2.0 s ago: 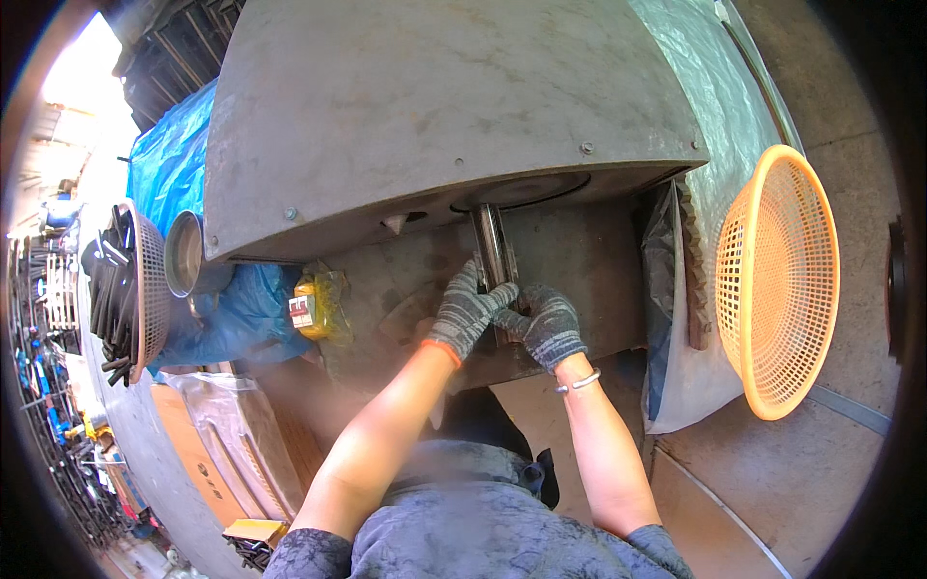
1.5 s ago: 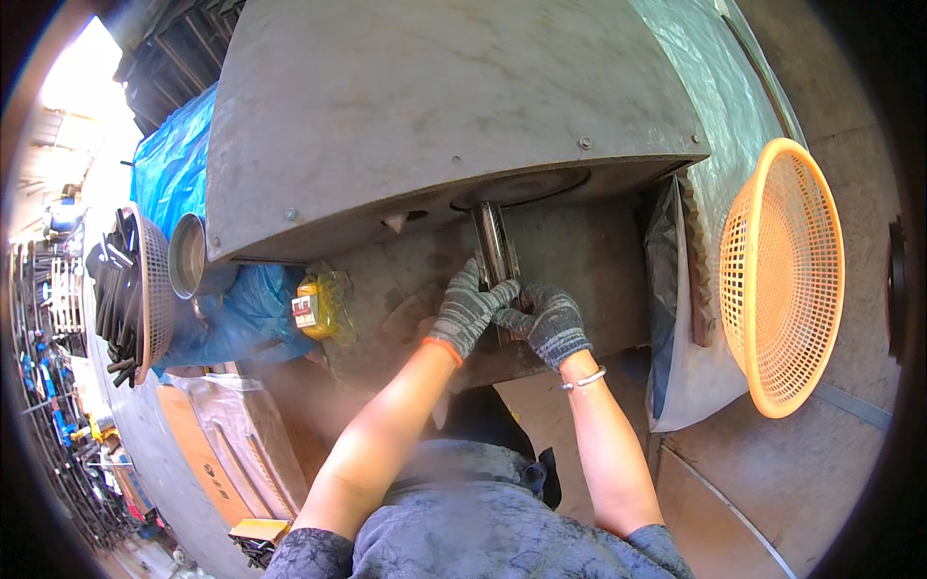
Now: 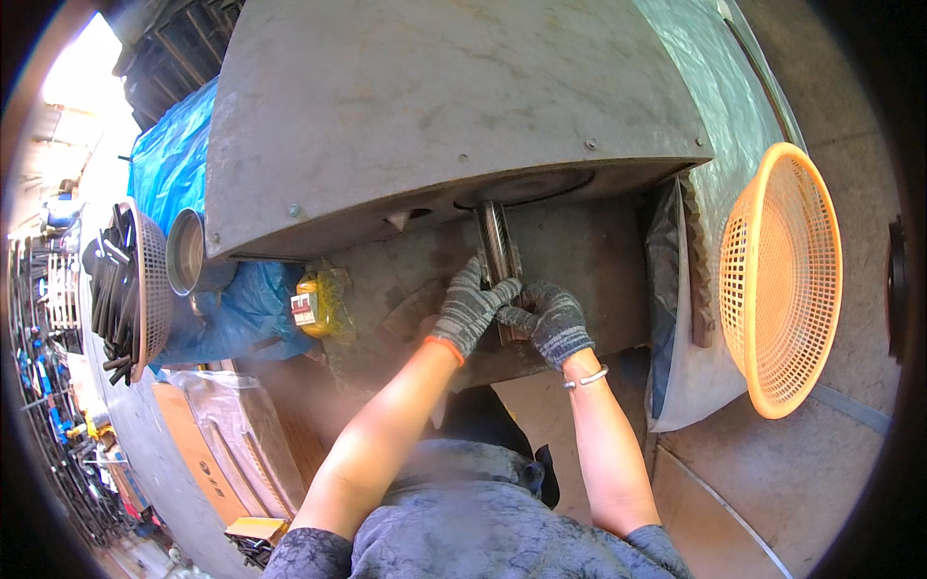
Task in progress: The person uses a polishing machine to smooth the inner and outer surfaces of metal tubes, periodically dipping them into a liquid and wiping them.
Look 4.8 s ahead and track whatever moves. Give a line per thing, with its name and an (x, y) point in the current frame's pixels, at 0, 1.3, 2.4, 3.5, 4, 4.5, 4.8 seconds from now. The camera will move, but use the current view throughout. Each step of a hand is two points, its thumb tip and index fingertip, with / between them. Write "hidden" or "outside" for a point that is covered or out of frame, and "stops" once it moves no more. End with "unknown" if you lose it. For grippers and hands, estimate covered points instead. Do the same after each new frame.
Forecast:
dark metal tube: (498, 258) (498, 258) (449, 293) (463, 293) (538, 246) stops
left hand: (517, 282)/(508, 263) (516, 283)/(506, 261) (458, 289)/(464, 283) (461, 290)/(475, 282) (543, 257)/(550, 255) (540, 238)/(542, 245) (544, 237)/(543, 246)
right hand: (499, 314)/(515, 305) (498, 316)/(517, 306) (456, 347)/(465, 324) (467, 341)/(478, 317) (538, 288)/(547, 265) (533, 272)/(541, 250) (537, 275)/(538, 261)

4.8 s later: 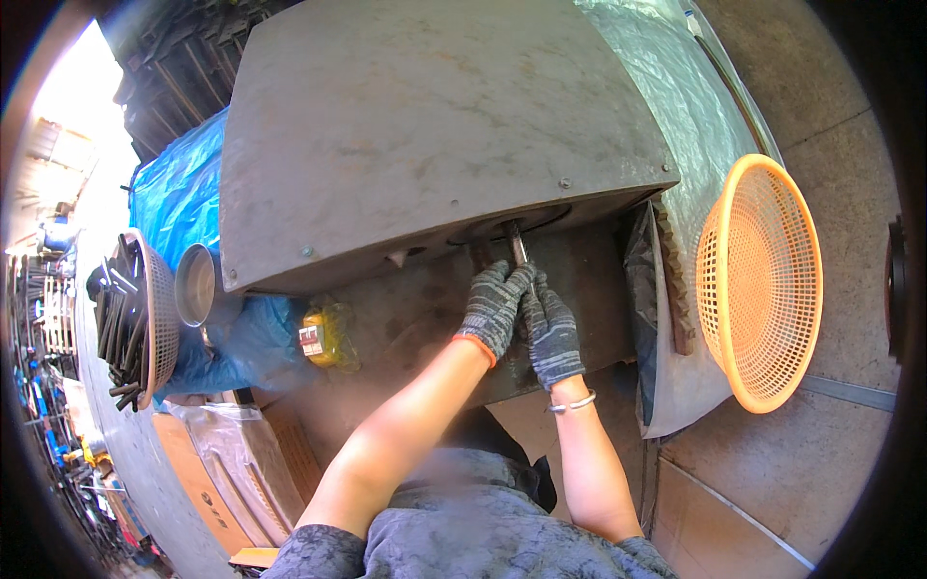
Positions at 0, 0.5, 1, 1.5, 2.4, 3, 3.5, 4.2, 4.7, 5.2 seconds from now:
dark metal tube: (523, 269) (476, 376) (333, 433) (190, 435) (149, 467) (125, 461) (127, 451) (130, 446) (146, 435) (140, 438)
small dark metal plug: (275, 373) (275, 373) (275, 373) (275, 373) (225, 347) (211, 380) (221, 410) (261, 442) (274, 437) (281, 431)
left hand: (527, 266)/(527, 274) (497, 318)/(496, 293) (415, 353)/(417, 325) (288, 371)/(292, 346) (218, 427)/(220, 420) (206, 422)/(194, 410) (231, 414)/(212, 386) (202, 372)/(213, 364) (221, 366)/(232, 361) (217, 370)/(228, 358)
right hand: (523, 301)/(524, 288) (503, 377)/(509, 362) (447, 403)/(454, 381) (338, 423)/(341, 409) (232, 365)/(224, 346) (206, 389)/(204, 377) (220, 425)/(213, 403) (263, 452)/(256, 425) (272, 443)/(269, 415) (280, 438)/(275, 410)

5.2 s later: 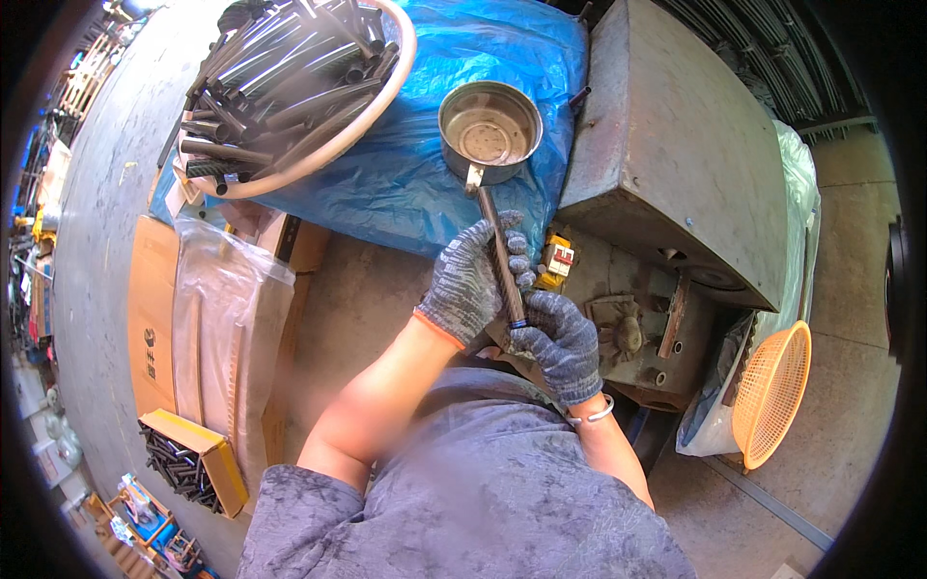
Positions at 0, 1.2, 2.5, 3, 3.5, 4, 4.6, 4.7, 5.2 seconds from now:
dark metal tube: (501, 256) (674, 238) (819, 413) stops
small dark metal plug: (519, 327) (589, 300) hidden hidden hidden (403, 214) stops
dark metal tube: hidden hidden hidden hidden (334, 109) (479, 250) (545, 138) (533, 141) (571, 266)
left hand: (499, 223)/(513, 219) (625, 243)/(635, 223) (639, 347)/(646, 319) (337, 101)/(337, 82) (324, 119)/(331, 97) (489, 271)/(487, 252) (503, 279)/(501, 265) (479, 283)/(477, 268) (579, 265)/(579, 247)
right hand: (518, 334)/(526, 303) (601, 303)/(610, 281) (783, 397)/(784, 376) (609, 337)/(606, 323) (445, 258)/(450, 230) (483, 311)/(492, 276) (557, 155)/(552, 122) (544, 152)/(537, 120) (582, 318)/(597, 303)

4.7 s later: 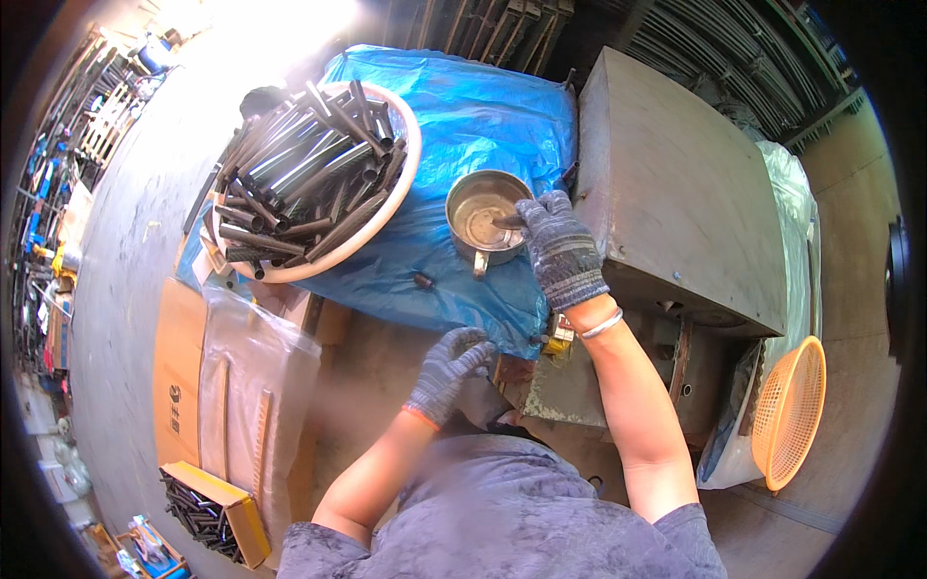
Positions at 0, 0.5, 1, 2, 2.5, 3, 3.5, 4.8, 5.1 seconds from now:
dark metal tube: (523, 221) (566, 327) (678, 369) (669, 348) stops
left hand: (487, 349)/(485, 336) (572, 325)/(573, 309) (667, 366)/(650, 345) (674, 371)/(670, 355) (676, 372)/(669, 352) stops
right hand: (534, 230)/(525, 203) (581, 371)/(593, 357) (674, 400)/(683, 397) (660, 387)/(669, 378) (658, 386)/(662, 383) stops

